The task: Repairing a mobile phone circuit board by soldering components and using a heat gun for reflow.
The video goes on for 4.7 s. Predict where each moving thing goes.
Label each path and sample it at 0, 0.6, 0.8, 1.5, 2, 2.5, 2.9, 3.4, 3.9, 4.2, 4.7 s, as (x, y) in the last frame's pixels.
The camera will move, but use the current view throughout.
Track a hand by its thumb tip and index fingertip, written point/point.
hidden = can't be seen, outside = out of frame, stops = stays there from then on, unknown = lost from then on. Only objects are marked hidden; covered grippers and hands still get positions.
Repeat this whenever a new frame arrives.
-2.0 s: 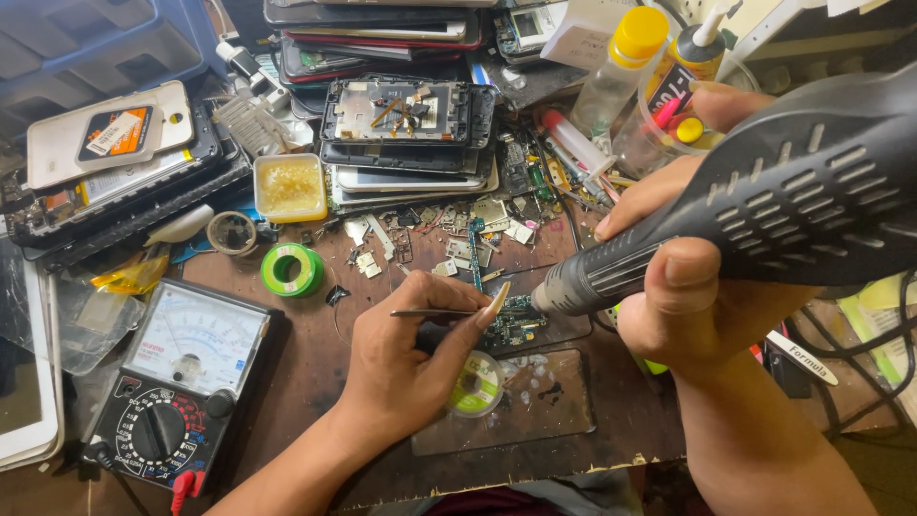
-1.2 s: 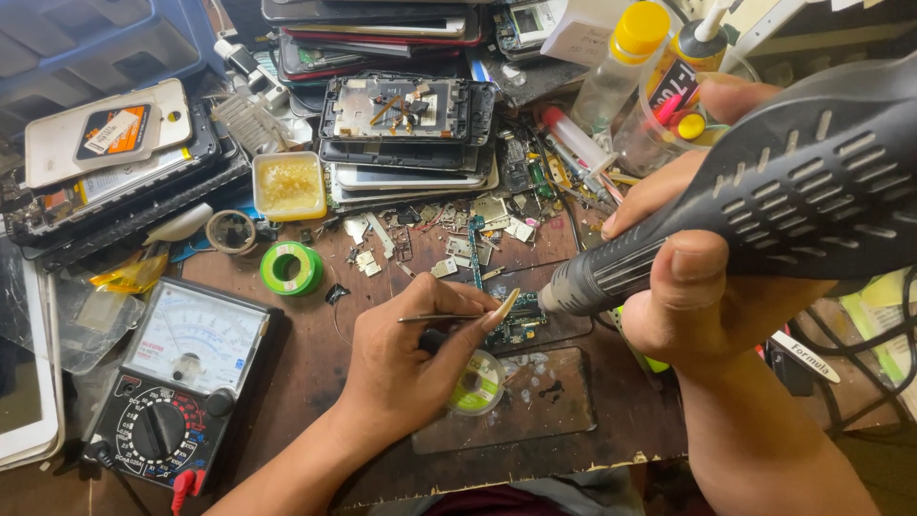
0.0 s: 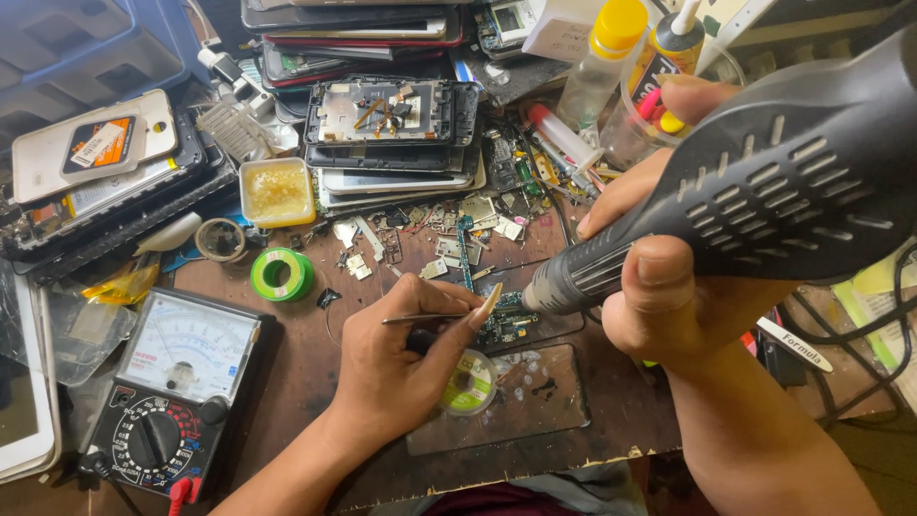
black heat gun: (738, 202) (738, 202) (733, 205) (722, 215) (730, 206) (743, 188) (739, 186) (737, 187) (737, 189) (732, 199) (726, 205)
right hand: (648, 235)/(612, 237) (643, 235)/(610, 232) (642, 239)/(617, 222) (636, 257)/(647, 185) (644, 243)/(617, 239) (654, 226)/(646, 197) (644, 225)/(654, 166) (645, 222)/(661, 159) (643, 226)/(645, 184) (638, 234)/(639, 183) (636, 236)/(626, 204)

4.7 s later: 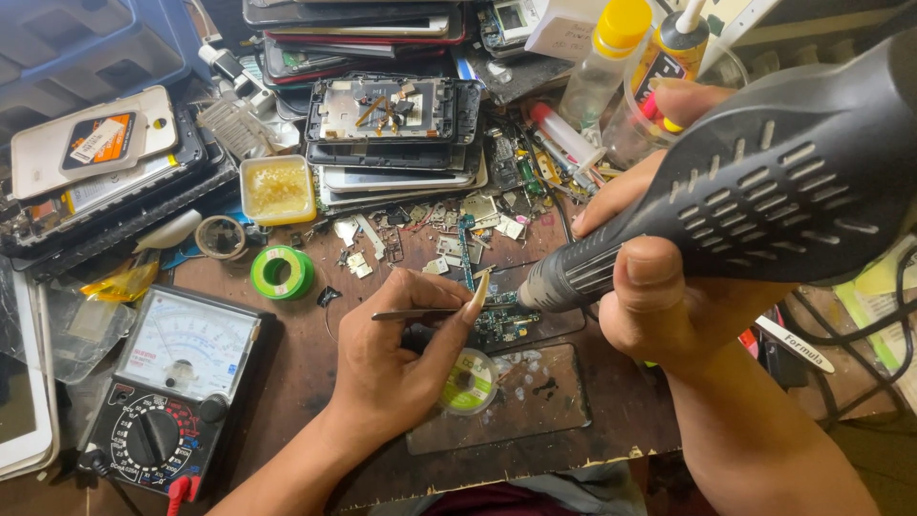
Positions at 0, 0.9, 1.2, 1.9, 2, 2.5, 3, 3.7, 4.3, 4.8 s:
black heat gun: (731, 204) (732, 188) (722, 202) (735, 200) (735, 202) (726, 207) (750, 176) stops
right hand: (641, 234)/(630, 203) (642, 223)/(684, 139) (633, 237)/(659, 171) (640, 229)/(637, 196) (639, 231)/(640, 194) (637, 244)/(630, 212) (661, 214)/(696, 146) (654, 214)/(678, 142) (655, 213)/(684, 130) (656, 214)/(691, 127)

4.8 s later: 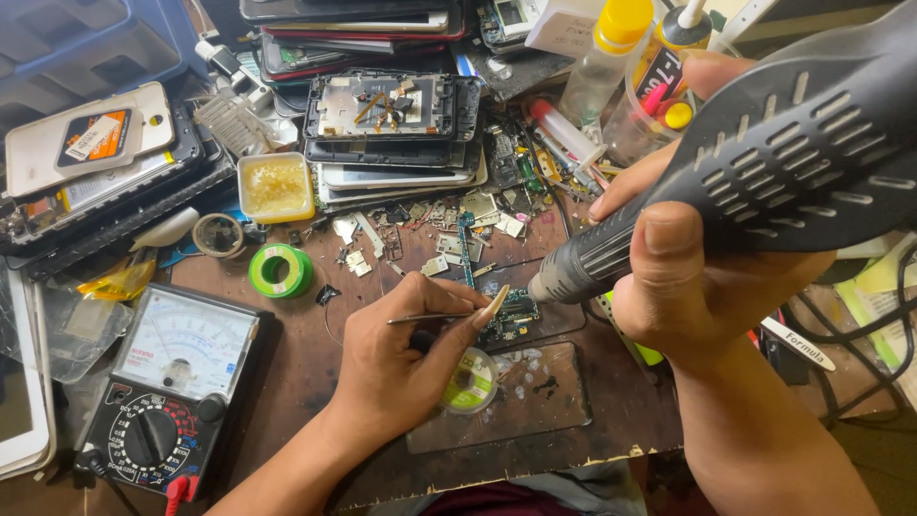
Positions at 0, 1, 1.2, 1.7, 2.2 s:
right hand: (659, 212)/(693, 123) (655, 210)/(711, 114) (652, 213)/(709, 112) (651, 207)/(661, 160) (652, 216)/(685, 135)

